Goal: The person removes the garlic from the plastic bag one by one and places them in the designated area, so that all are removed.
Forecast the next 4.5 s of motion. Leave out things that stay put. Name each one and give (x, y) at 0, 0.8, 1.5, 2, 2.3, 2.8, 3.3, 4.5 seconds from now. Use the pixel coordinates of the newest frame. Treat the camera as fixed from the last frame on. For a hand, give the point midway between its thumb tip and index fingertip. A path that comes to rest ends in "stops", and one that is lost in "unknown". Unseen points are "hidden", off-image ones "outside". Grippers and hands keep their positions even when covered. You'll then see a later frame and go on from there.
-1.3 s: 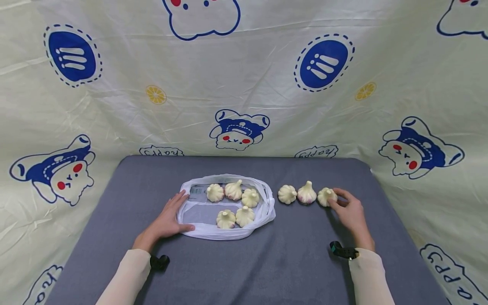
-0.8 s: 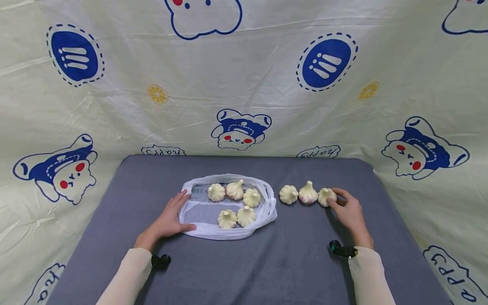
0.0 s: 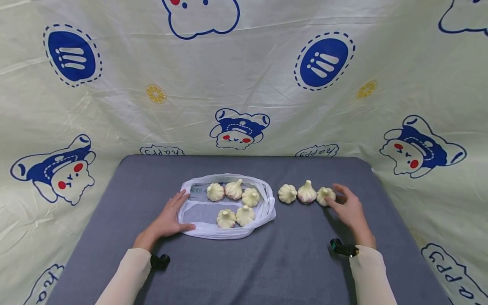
right hand: (336, 189) (330, 179) (295, 172) (268, 173) (254, 174) (239, 176) (229, 180) (218, 192)

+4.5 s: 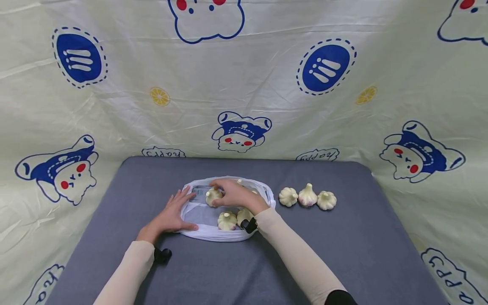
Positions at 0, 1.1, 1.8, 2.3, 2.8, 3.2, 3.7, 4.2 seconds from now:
white garlic bulb: (214, 197) (212, 198) (213, 193) (218, 190) (225, 190) (235, 189) (252, 186) (268, 186)
right hand: (219, 194) (220, 196) (222, 191) (228, 188) (236, 188) (246, 186) (263, 183) (281, 183)

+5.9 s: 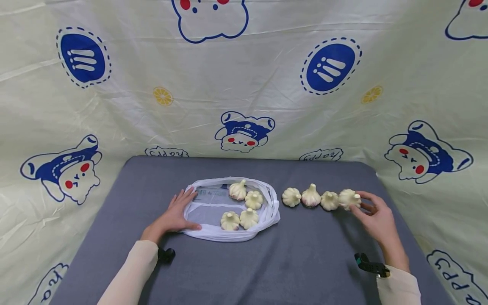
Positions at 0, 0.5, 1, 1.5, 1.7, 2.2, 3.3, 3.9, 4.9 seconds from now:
right hand: (359, 198) (363, 198) (360, 197) (356, 197) (355, 197) (357, 195) (306, 190) (260, 205) (237, 209)

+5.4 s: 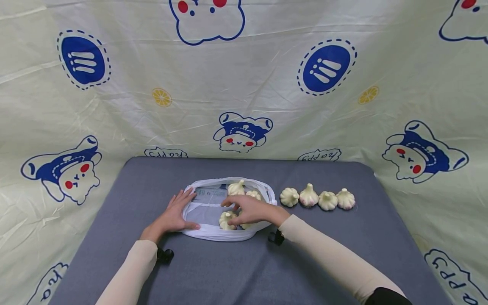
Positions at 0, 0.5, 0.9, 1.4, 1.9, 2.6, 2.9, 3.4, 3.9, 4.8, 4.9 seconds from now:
white garlic bulb: (228, 220) (228, 221) (227, 220) (229, 213) (236, 208) (260, 203) (274, 204) (287, 208) (290, 214) stops
right hand: (233, 213) (236, 216) (235, 216) (237, 208) (246, 203) (270, 198) (286, 199) (297, 203) (301, 209) stops

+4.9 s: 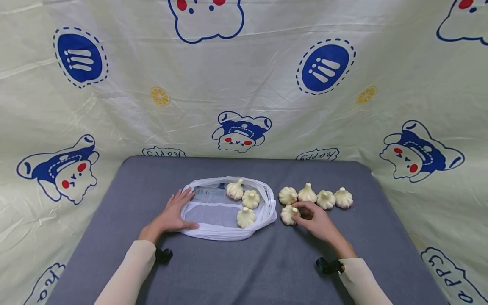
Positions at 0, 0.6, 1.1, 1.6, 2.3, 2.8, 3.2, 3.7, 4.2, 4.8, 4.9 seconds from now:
purple-tinged garlic bulb: (235, 190) (235, 190) (235, 190) (235, 190) (235, 190) (235, 190) (233, 189) (228, 189) stops
right hand: (299, 210) (301, 209) (300, 205) (288, 195) (260, 183) (248, 184) (243, 184) (238, 184) (235, 188) stops

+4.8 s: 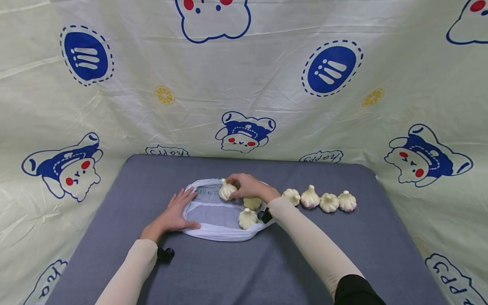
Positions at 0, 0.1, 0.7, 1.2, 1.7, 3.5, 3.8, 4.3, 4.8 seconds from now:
purple-tinged garlic bulb: (227, 191) (228, 190) (231, 186) (239, 185) (246, 185) (303, 211) (314, 213) (320, 216) (316, 218)
right hand: (236, 189) (236, 189) (241, 185) (249, 185) (257, 185) (314, 211) (325, 213) (331, 215) (327, 217)

